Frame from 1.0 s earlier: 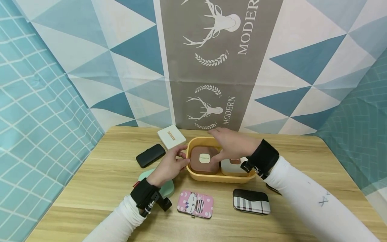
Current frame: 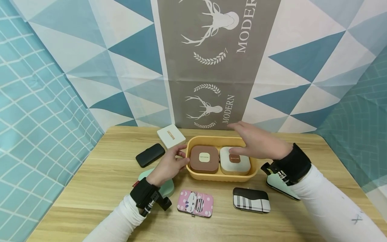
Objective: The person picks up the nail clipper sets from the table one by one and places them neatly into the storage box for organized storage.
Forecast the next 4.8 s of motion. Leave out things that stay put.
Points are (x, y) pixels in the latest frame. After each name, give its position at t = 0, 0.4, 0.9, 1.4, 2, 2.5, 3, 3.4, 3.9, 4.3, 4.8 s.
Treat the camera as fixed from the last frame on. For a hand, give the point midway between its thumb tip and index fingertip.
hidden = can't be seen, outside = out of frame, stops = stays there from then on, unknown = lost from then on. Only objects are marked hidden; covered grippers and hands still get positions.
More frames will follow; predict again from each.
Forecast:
right hand: (226, 139) (239, 140) (252, 144) (263, 153) (269, 166) (273, 175) (274, 180) stops

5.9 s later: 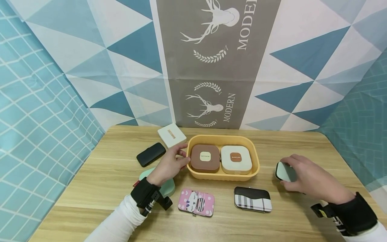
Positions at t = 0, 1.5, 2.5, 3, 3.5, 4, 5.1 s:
mint green rectangular nail clipper case: (290, 174) (284, 159) (266, 150) (255, 147) (245, 145) (239, 145) (231, 147)
right hand: (280, 174) (273, 160) (255, 150) (244, 147) (234, 146) (228, 145) (223, 149)

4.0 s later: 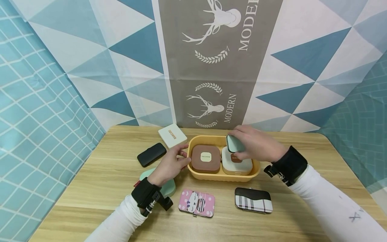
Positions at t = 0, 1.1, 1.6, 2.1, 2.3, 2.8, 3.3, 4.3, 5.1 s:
mint green rectangular nail clipper case: (239, 145) (232, 147) stops
right hand: (229, 145) (224, 149) (223, 151) (223, 153) (223, 153) (224, 153) (224, 155) (225, 154) (227, 154)

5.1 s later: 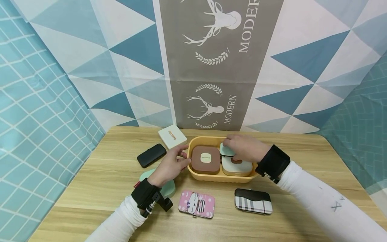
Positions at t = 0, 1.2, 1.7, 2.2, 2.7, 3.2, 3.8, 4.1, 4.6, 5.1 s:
black and white plaid nail clipper case: (253, 201) (253, 201) (253, 201) (253, 201) (241, 202) (240, 202) (241, 204) stops
right hand: (227, 155) (234, 169) (235, 183) (237, 201) (236, 206) stops

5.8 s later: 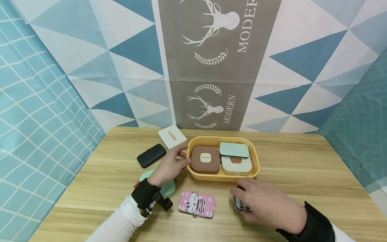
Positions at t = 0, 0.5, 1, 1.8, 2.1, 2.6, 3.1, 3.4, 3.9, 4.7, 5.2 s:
black and white plaid nail clipper case: (242, 203) (242, 197) (241, 188) (239, 173) (238, 168) (237, 163) (235, 161) (234, 161) (232, 164) stops
right hand: (235, 205) (235, 200) (233, 189) (231, 173) (230, 168) (228, 164) (227, 164) (226, 163) (224, 166) (223, 169) (222, 169)

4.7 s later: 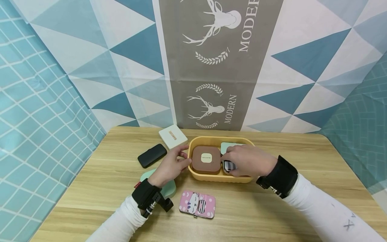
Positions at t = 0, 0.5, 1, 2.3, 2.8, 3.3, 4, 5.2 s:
black and white plaid nail clipper case: (232, 165) (231, 166) (231, 167) (235, 165) (240, 165) stops
right hand: (224, 169) (224, 169) (223, 170) (225, 167) (231, 156) (246, 145) (257, 148) (255, 156)

